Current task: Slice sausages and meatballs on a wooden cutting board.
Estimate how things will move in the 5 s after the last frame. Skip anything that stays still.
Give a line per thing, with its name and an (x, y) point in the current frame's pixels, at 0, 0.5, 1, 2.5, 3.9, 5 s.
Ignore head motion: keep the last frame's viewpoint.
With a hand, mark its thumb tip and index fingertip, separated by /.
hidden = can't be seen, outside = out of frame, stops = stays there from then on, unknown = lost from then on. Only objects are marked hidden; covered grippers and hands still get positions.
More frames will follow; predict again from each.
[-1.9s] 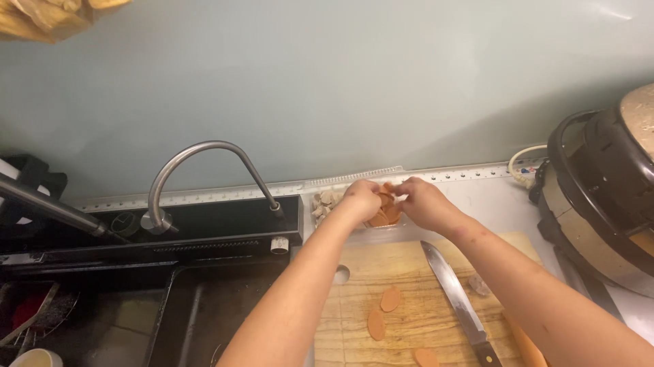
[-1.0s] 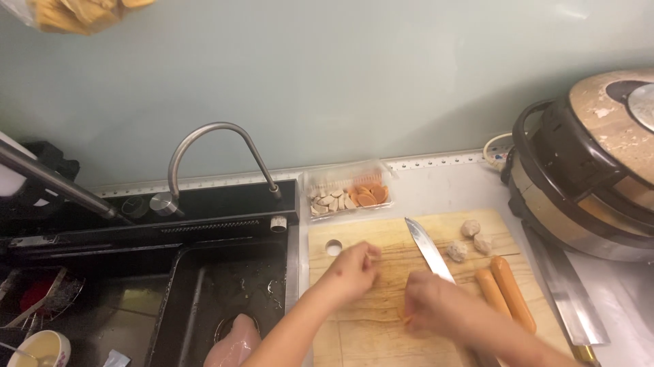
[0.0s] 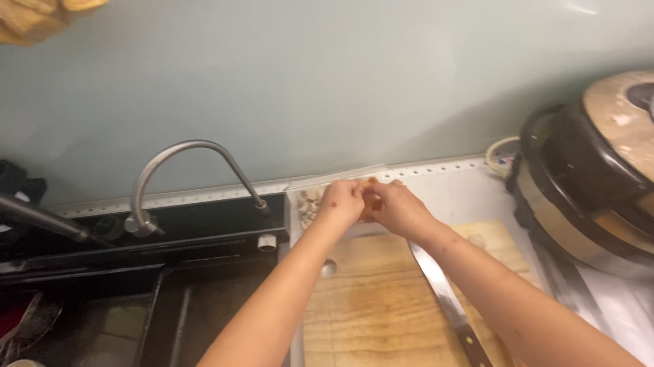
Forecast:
pointed knife with brown handle: (453, 309) (453, 309) (453, 309) (412, 320) (424, 344) (432, 350)
orange sausage: (498, 347) (528, 366) (486, 359) (391, 338) (391, 339) (392, 364)
left hand: (357, 191)/(359, 196) (468, 282)/(466, 268) (457, 297)/(450, 283) (386, 297)/(379, 295) (383, 290)/(374, 294) (380, 293)/(376, 296)
right hand: (366, 213)/(366, 194) (488, 317)/(509, 308) (464, 305)/(470, 296) (417, 350)/(433, 357) outside outside

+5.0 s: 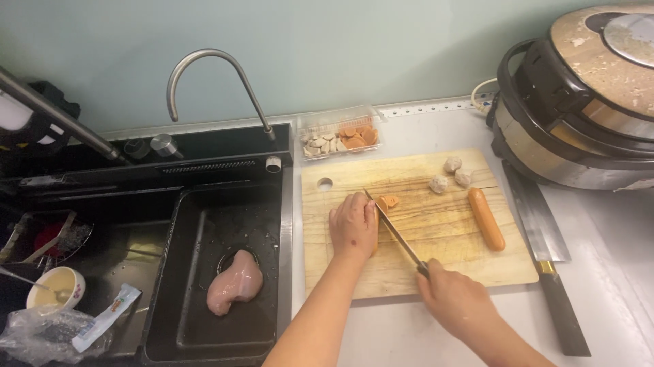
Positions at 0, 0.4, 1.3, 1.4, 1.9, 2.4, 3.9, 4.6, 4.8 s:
pointed knife with brown handle: (413, 256) (405, 237) (407, 240) (407, 240) (395, 233) (405, 239) (404, 252) (402, 242) (395, 239)
right hand: (419, 275)/(434, 278) (410, 254)/(427, 264) (412, 257)/(429, 273) (410, 257)/(429, 271) (399, 245)/(412, 257) (412, 257)/(431, 268) (410, 268)/(424, 278) (406, 258)/(423, 272) (397, 249)/(411, 263)

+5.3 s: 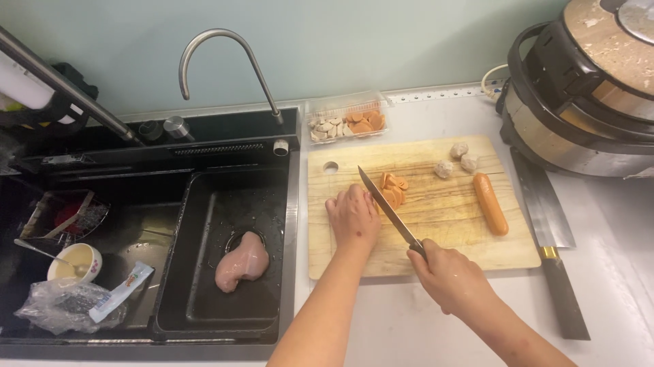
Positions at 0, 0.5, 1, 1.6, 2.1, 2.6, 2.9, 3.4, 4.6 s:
pointed knife with brown handle: (408, 236) (401, 243) (406, 237) (414, 258) (407, 232) (398, 231) (391, 233) (400, 237) (403, 242)
right hand: (412, 251)/(426, 268) (403, 255)/(419, 268) (411, 254)/(429, 271) (421, 279)/(434, 290) (412, 249)/(429, 266) (403, 250)/(419, 263) (393, 245)/(408, 258) (404, 253)/(419, 270) (406, 261)/(424, 279)

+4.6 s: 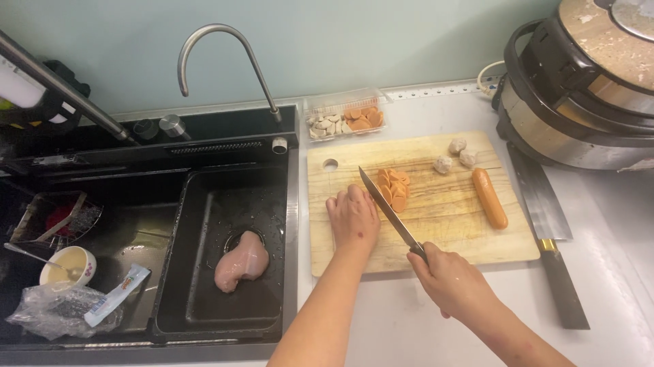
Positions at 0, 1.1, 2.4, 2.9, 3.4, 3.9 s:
pointed knife with brown handle: (407, 236) (405, 237) (403, 231) (395, 231) (403, 251) (399, 235)
left hand: (368, 194)/(363, 200) (368, 196)/(364, 200) (372, 210)/(364, 209) stops
right hand: (410, 255)/(428, 272) (409, 256)/(427, 276) (407, 250)/(421, 267) (398, 248)/(415, 264) (407, 268)/(418, 281) (402, 254)/(421, 271)

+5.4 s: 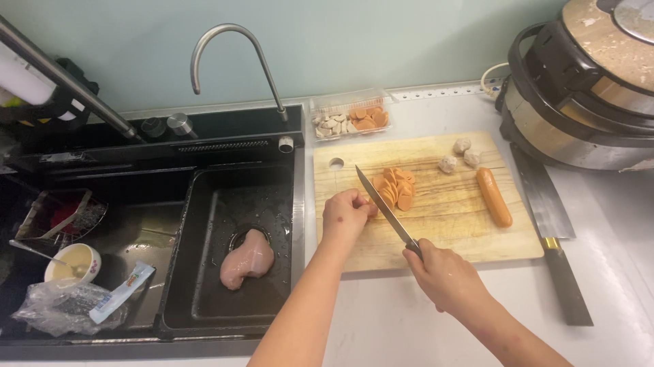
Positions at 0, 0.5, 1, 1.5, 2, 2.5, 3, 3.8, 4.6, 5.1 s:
pointed knife with brown handle: (403, 233) (393, 229) (407, 234) (393, 227) (412, 250) (405, 239) (396, 233) (409, 226) (412, 223) (397, 226)
left hand: (372, 207)/(366, 212) (374, 210)/(367, 212) (373, 210)/(366, 213) (374, 212)/(367, 214) (374, 212)/(367, 213) (370, 211)/(366, 214) (371, 213)/(367, 214) (361, 208)/(360, 200) (367, 209)/(363, 200) (369, 204)/(367, 213)
right hand: (406, 251)/(424, 269) (395, 243)/(409, 257) (414, 253)/(431, 272) (397, 242)/(411, 256) (418, 269)/(434, 282) (409, 257)/(427, 274) (399, 247)/(413, 268) (412, 241)/(424, 261) (416, 241)/(424, 259) (397, 240)/(408, 258)

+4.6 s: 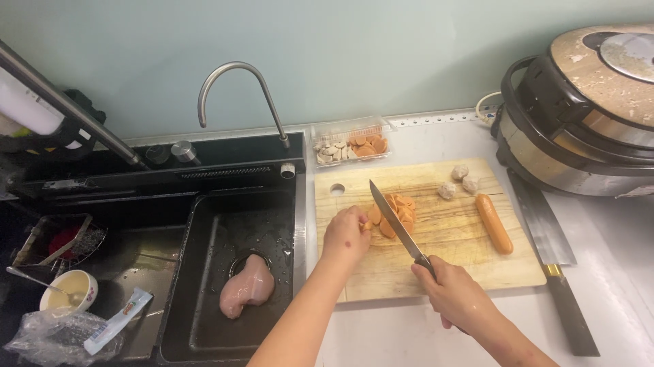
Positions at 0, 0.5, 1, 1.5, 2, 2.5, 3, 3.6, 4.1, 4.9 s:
pointed knife with brown handle: (412, 248) (396, 251) (406, 244) (397, 254) (414, 244) (397, 252) (391, 253) (402, 241) stops
orange sausage: (366, 224) (362, 224) (370, 232) (369, 235) (371, 233) (366, 226) (366, 221) (384, 224) (388, 217) (386, 217)
left hand: (366, 232)/(362, 223) (368, 227)/(367, 237) (375, 226)/(365, 235) (369, 228)/(368, 234) (380, 230)/(370, 229) (368, 225)/(358, 222) (368, 228)/(365, 224) (379, 220)/(382, 216) (384, 218)/(388, 213) (385, 216)/(390, 212)
right hand: (415, 266)/(424, 284) (397, 265)/(408, 283) (407, 258)/(415, 276) (398, 270)/(412, 290) (416, 259)/(420, 276) (400, 267)/(409, 285) (392, 266)/(403, 285) (405, 236)/(393, 220) (404, 236)/(390, 214) (400, 236)/(389, 214)

